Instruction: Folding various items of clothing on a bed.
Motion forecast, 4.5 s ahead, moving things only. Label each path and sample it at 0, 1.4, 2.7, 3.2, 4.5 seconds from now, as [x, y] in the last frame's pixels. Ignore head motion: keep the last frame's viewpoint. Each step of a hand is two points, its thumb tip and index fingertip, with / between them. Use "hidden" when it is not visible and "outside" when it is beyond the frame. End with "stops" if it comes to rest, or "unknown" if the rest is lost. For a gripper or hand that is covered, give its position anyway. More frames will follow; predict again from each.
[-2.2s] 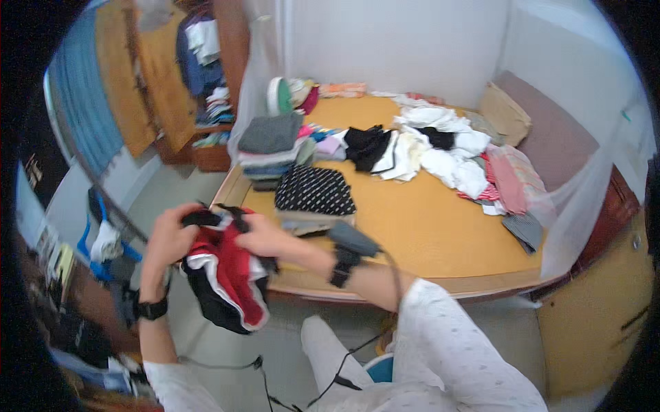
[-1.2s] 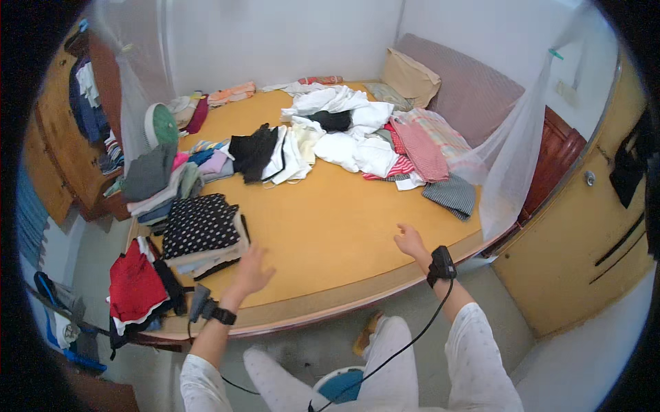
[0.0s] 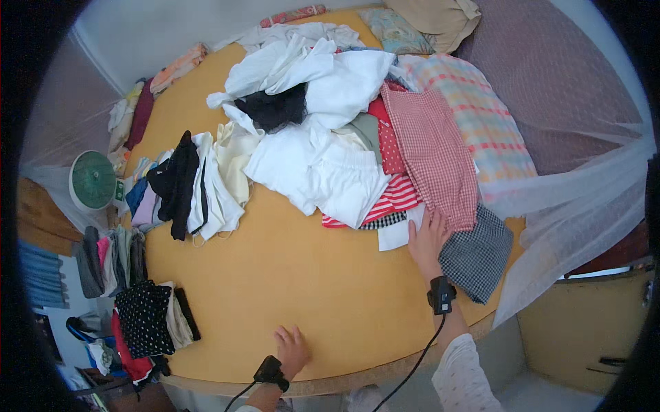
red and white gingham shorts: [433, 154] [299, 332] [280, 338] [291, 324] [278, 348]
left hand: [307, 353]/[296, 333] [258, 356]/[257, 354] [271, 377]/[265, 365] [278, 355]/[278, 349] [267, 382]/[269, 379]
right hand: [414, 224]/[427, 209] [319, 352]/[324, 337] [320, 386]/[306, 370] [328, 381]/[310, 364] [312, 387]/[305, 369]

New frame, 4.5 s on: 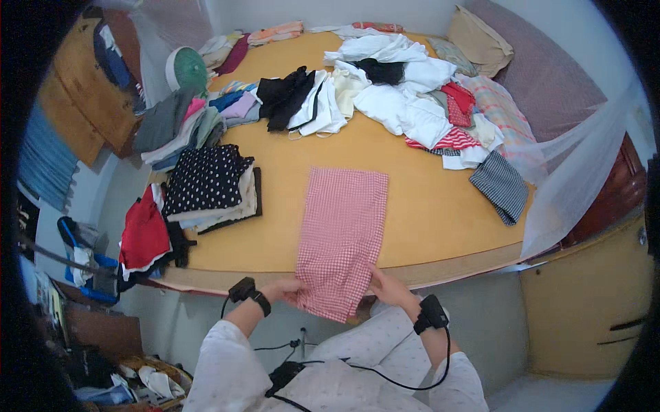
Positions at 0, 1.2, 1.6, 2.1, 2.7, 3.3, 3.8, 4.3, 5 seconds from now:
red and white gingham shorts: [341, 239] [336, 227] [334, 231] [332, 227] [332, 244] [334, 266] [342, 241] stops
left hand: [308, 290]/[309, 290] [290, 255]/[295, 242] [300, 295]/[307, 278] [304, 292]/[310, 272] [304, 302]/[321, 291] [305, 319]/[324, 305] [308, 236]/[313, 242] [307, 245]/[303, 240] [348, 246]/[344, 224]
right hand: [368, 287]/[366, 264] [370, 289]/[368, 273] [348, 307]/[344, 282] [354, 293]/[349, 278] [366, 313]/[358, 295] [377, 330]/[359, 318] [377, 252]/[381, 253] [375, 264]/[381, 263] [484, 228]/[499, 222]

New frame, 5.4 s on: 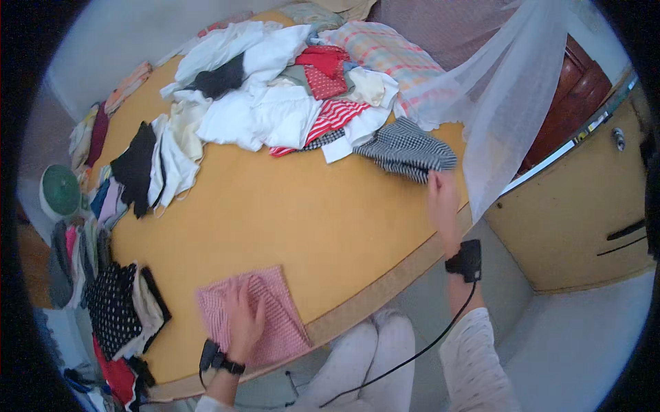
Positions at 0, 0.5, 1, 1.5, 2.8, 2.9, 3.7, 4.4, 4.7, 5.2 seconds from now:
black and white gingham shorts: [407, 149] [387, 283] [352, 350] [393, 344] [385, 276] [380, 277] [339, 268] outside outside [288, 396]
left hand: [263, 302]/[246, 280] [320, 337]/[314, 284] outside/[410, 380] outside/[287, 397] unknown
right hand: [432, 176]/[433, 176] [483, 212]/[468, 223] [447, 409]/[488, 349] [505, 409]/[541, 352] unknown

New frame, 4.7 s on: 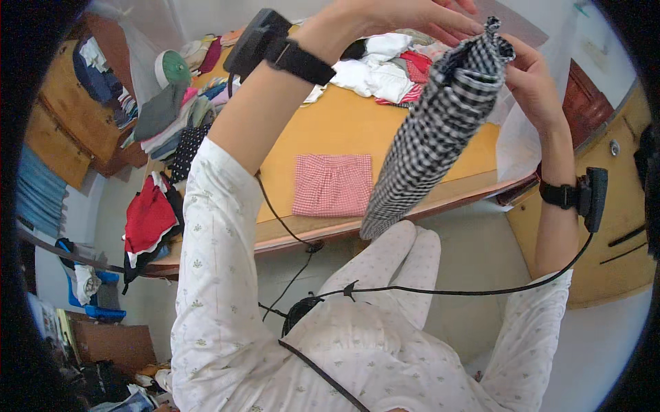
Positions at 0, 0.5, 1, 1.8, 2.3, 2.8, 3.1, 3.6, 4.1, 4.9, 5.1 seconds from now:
red and white gingham shorts: [332, 185] [332, 185] [332, 185] [332, 185] [332, 185] [332, 185] [332, 185] [332, 185] [332, 185] [330, 212] [332, 199]
black and white gingham shorts: [438, 129] [423, 117] [401, 125] [340, 209] [343, 217] [345, 181] [341, 192] [344, 189] [336, 178] [339, 186] [345, 176]
left hand: [477, 25]/[476, 18] [413, 57]/[414, 32] [374, 56]/[377, 50] [307, 263]/[323, 254] [356, 238]/[364, 220] [303, 177]/[321, 187] [313, 199]/[309, 210] [312, 200]/[305, 208] [306, 189]/[294, 184] [309, 195]/[312, 205] [315, 180]/[315, 183]
right hand: [489, 66]/[477, 42] [487, 60]/[488, 56] [473, 43]/[468, 50] [390, 273]/[376, 262] [391, 282]/[379, 273] [374, 161]/[373, 157] [375, 197]/[379, 201] [380, 195]/[389, 193] [372, 180]/[378, 181] [374, 196]/[375, 202] [383, 186]/[385, 183]

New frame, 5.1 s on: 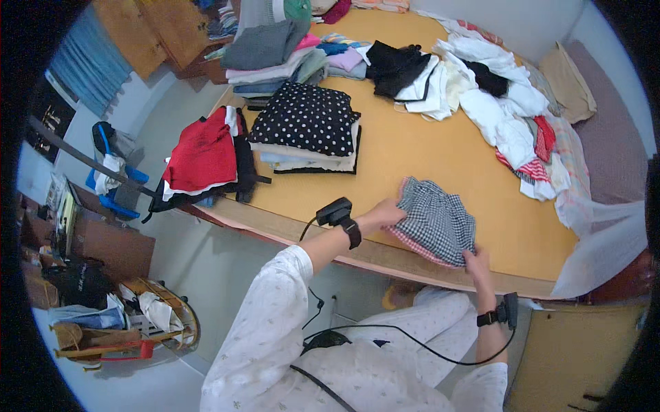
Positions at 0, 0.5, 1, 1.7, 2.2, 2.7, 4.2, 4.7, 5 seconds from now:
red and white gingham shorts: [418, 247] [314, 124] [298, 155] [300, 150] [301, 156] [302, 157] [305, 149] stops
black and white gingham shorts: [435, 220] [333, 79] [301, 120] [304, 115] [301, 117] [307, 117] [310, 111] stops
left hand: [406, 212]/[403, 212] [282, 86]/[284, 75] [261, 131]/[256, 132] [265, 128]/[257, 137] [264, 141]/[265, 146] [266, 142]/[270, 144] [271, 115]/[254, 100] [283, 124]/[273, 113] [271, 117]/[259, 110]
right hand: [463, 249]/[464, 244] [382, 111]/[385, 105] [337, 141]/[343, 142] [342, 144]/[353, 139] [336, 133]/[340, 143] [336, 135]/[341, 139] [327, 154]/[344, 131] [348, 166]/[364, 145] [357, 158]/[373, 145]

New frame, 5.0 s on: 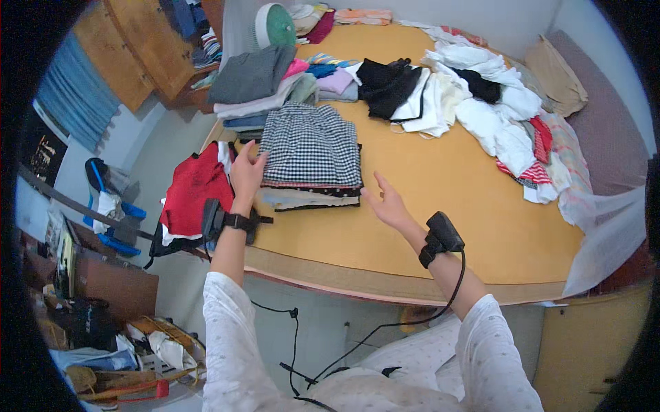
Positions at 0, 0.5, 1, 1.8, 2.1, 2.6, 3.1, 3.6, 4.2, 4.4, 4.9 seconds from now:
red and white gingham shorts: [307, 185] [304, 195] [305, 200] [305, 187] [304, 185] [307, 182] [307, 182] [303, 196] [306, 192] [308, 191] [311, 187]
black and white gingham shorts: [309, 145] [303, 151] [304, 153] [305, 147] [302, 147] [305, 145] [305, 145] [297, 152] [302, 154] [303, 155] [304, 143]
left hand: [268, 153]/[255, 146] [261, 171]/[269, 172] [257, 173]/[262, 168] [263, 161]/[259, 158] [262, 158]/[255, 158] [260, 161]/[248, 159] [270, 160]/[266, 153] [257, 173]/[254, 192] [256, 186]/[261, 194] [263, 181]/[266, 191] [269, 163]/[272, 167]
right hand: [363, 191]/[377, 173] [338, 164]/[349, 159] [338, 169]/[345, 162] [344, 171]/[354, 162] [346, 173]/[358, 166] [350, 176]/[363, 167] [401, 187]/[410, 181] [391, 182]/[384, 184] [340, 170]/[341, 186] [339, 168]/[352, 182] [343, 153]/[345, 165]

